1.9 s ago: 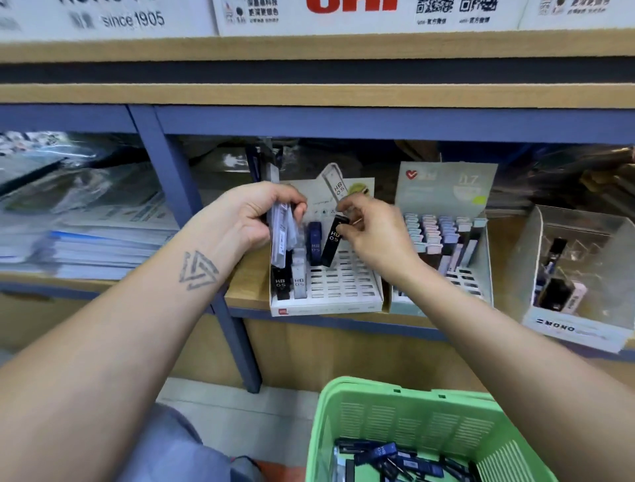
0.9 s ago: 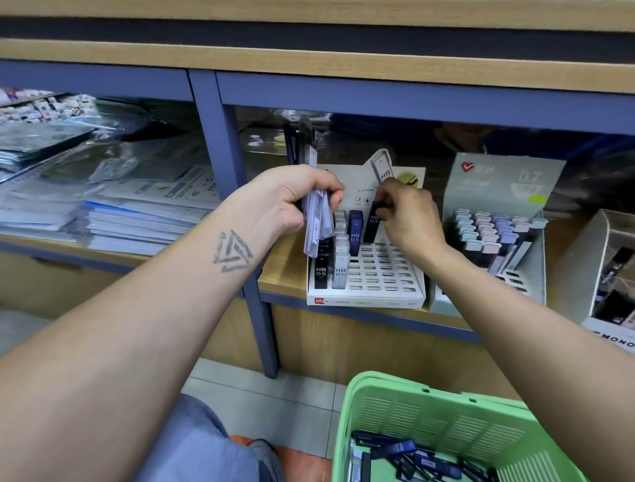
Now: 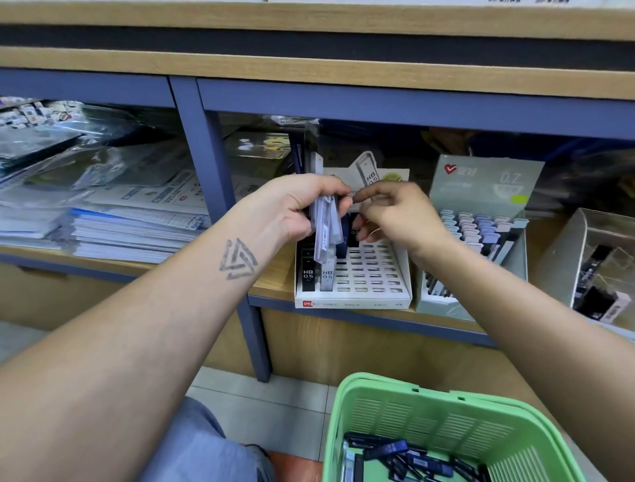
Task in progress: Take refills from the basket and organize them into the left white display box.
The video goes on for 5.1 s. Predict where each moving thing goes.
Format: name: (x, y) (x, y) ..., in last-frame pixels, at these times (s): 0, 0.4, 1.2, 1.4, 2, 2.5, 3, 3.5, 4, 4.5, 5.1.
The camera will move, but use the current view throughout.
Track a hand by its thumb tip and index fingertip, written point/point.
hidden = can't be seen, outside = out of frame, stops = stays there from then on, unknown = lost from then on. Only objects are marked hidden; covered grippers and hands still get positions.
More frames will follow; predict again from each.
bunch of clear and dark refill cases: (319, 204) (372, 194) (371, 187) (337, 185) (318, 187) (323, 185) (328, 186) (315, 171) (347, 183) (341, 185) (340, 184)
clear HB refill case: (335, 221) (400, 217) (423, 195) (412, 193) (372, 226) (374, 228) (374, 228) (374, 228) (374, 229) (374, 229) hidden
clear HB refill case: hidden hidden hidden hidden hidden hidden (336, 212) (365, 218) (385, 226) (376, 245) (374, 228)
left hand: (349, 196)/(346, 194) (407, 195)/(407, 195) (410, 177)/(400, 180) (364, 162)/(361, 165) (349, 174)/(344, 173) (357, 176)/(351, 177) (357, 162)/(350, 174) (344, 163)/(339, 174) (365, 156)/(367, 182) (360, 161)/(359, 183) (358, 159)/(359, 183)
right hand: (369, 209)/(356, 202) (413, 229)/(411, 218) (438, 206)/(424, 188) (409, 196)/(397, 193) (380, 211)/(371, 202) (388, 214)/(378, 203) (369, 207)/(362, 205) (355, 234)/(364, 192) (395, 210)/(386, 197) (383, 215)/(375, 203) (388, 215)/(377, 212)

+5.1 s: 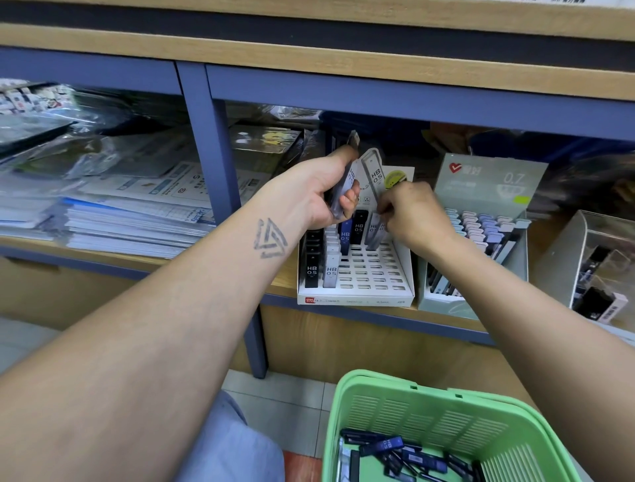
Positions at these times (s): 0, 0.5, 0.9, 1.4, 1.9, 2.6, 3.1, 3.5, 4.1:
clear HB refill case: hidden hidden hidden hidden (350, 206) (376, 216) (376, 236) (376, 237) (377, 247)
left hand: (363, 156)/(363, 180) (362, 156)/(363, 181) (362, 157)/(365, 181) (363, 160)/(365, 183) (368, 187)/(366, 200) (352, 187)/(355, 201) (357, 182)/(357, 196) (352, 199)/(357, 199) (374, 202)/(380, 216)
right hand: (388, 214)/(378, 210) (384, 211)/(373, 208) (381, 211)/(375, 208) (384, 220)/(374, 212) (367, 181)/(359, 183) (385, 190)/(385, 186) (384, 223)/(378, 220) (391, 221)/(381, 219) (381, 178)/(391, 177)

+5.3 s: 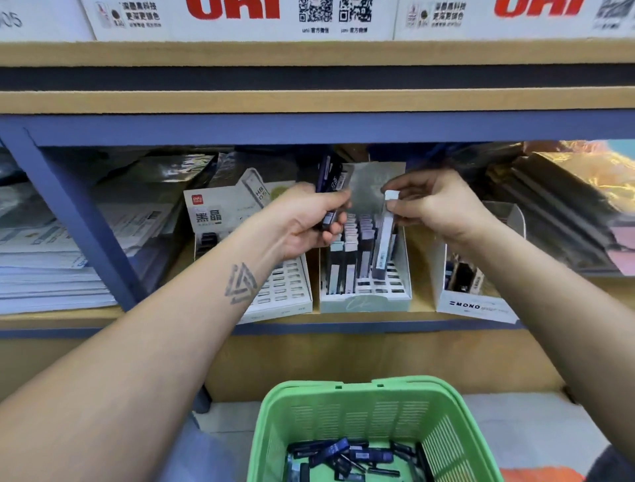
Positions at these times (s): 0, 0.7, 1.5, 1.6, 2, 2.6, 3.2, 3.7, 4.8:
bunch of clear and dark refill cases: (330, 193) (356, 192) (353, 190) (353, 190) (355, 190) (354, 196) (336, 193) (267, 193) (209, 206)
pale blue 0.7 refill case: (385, 234) (406, 231) (407, 236) (406, 236) (398, 240) (392, 238) stops
clear HB refill case: hidden hidden hidden hidden (366, 191) (372, 209) (369, 211) (305, 218) (263, 253)
black HB refill case: hidden hidden hidden hidden (356, 190) (359, 202) (342, 198) (266, 196) (201, 209)
dark blue refill case: (323, 179) (348, 180) (346, 178) (346, 178) (346, 175) (352, 179) (333, 178) (261, 180) (203, 190)
left hand: (347, 197)/(348, 209) (373, 196)/(373, 206) (370, 193)/(372, 204) (370, 192)/(372, 203) (370, 192)/(375, 204) (375, 215)/(383, 222) (355, 189)/(360, 217) (285, 210)/(287, 214) (223, 206)/(234, 221)
right hand: (388, 205)/(386, 191) (408, 213)/(411, 202) (408, 223)/(414, 213) (407, 222)/(412, 213) (407, 219)/(398, 216) (392, 197)/(386, 186) (388, 200)/(387, 199) (325, 225)/(322, 209) (273, 232)/(269, 227)

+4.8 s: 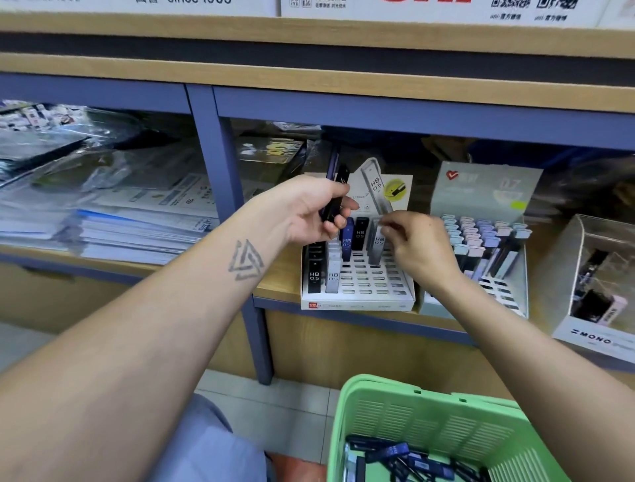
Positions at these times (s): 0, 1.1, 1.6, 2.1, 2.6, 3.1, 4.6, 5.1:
black HB refill case: (336, 194) (364, 208) (366, 233) (361, 237) (360, 240) (360, 240) (360, 240) hidden
dark blue refill case: (331, 175) (331, 180) (320, 173) (324, 180) (335, 184) (375, 197) (371, 216) (351, 246)
left hand: (346, 192)/(356, 209) (344, 207)/(355, 210) (335, 205)/(346, 207) (342, 209)/(350, 210) (351, 218)/(362, 221) (338, 220)/(334, 213) (341, 226)/(337, 210) (335, 241)/(334, 223)
right hand: (384, 225)/(379, 220) (385, 182)/(383, 177) (372, 214)/(365, 209) (373, 218)/(363, 214) (361, 190)/(353, 171) (379, 179)/(375, 171) (382, 195)/(378, 186) (362, 233)/(349, 229)

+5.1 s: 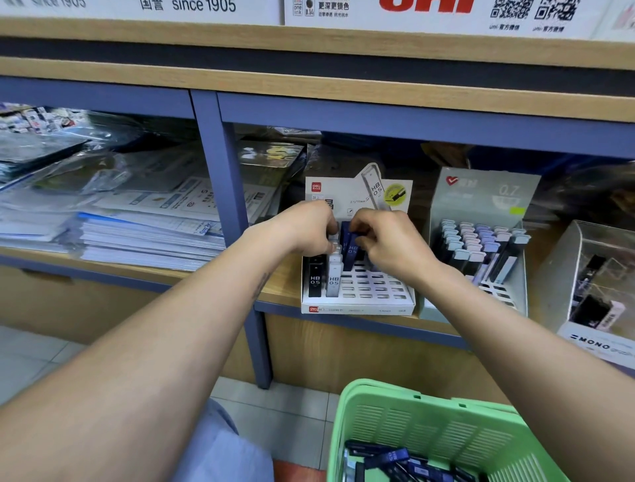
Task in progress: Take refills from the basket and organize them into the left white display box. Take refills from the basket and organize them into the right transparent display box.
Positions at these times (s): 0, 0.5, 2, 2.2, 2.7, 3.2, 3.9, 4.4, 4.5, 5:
left hand: (334, 245)/(334, 228) (334, 246)/(332, 232) outside outside outside outside outside outside outside outside
right hand: (362, 238)/(349, 233) (362, 239)/(351, 237) outside outside outside outside outside outside outside outside

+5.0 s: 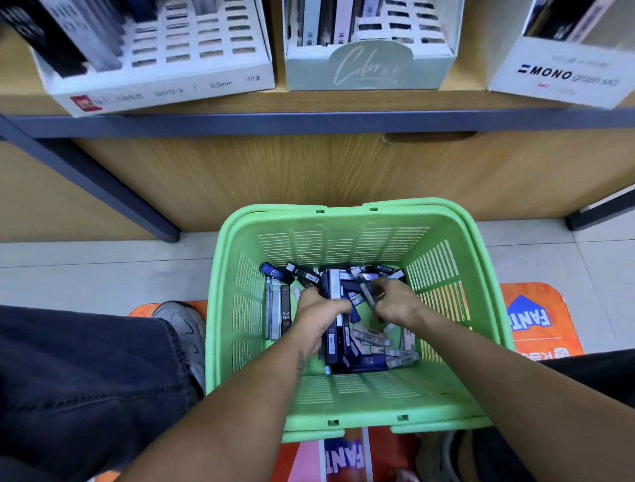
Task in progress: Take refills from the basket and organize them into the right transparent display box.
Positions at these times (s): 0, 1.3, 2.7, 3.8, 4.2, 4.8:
bunch of blue and grey refill cases: (335, 318) (331, 301) (485, 21) outside outside outside
slim black refill tube: hidden hidden (541, 28) outside outside outside
left hand: (356, 307)/(331, 289) (354, 307)/(343, 287) (482, 106)/(492, 64) outside outside outside
right hand: (377, 313)/(367, 292) (369, 338)/(343, 325) (545, 66)/(556, 20) outside outside outside

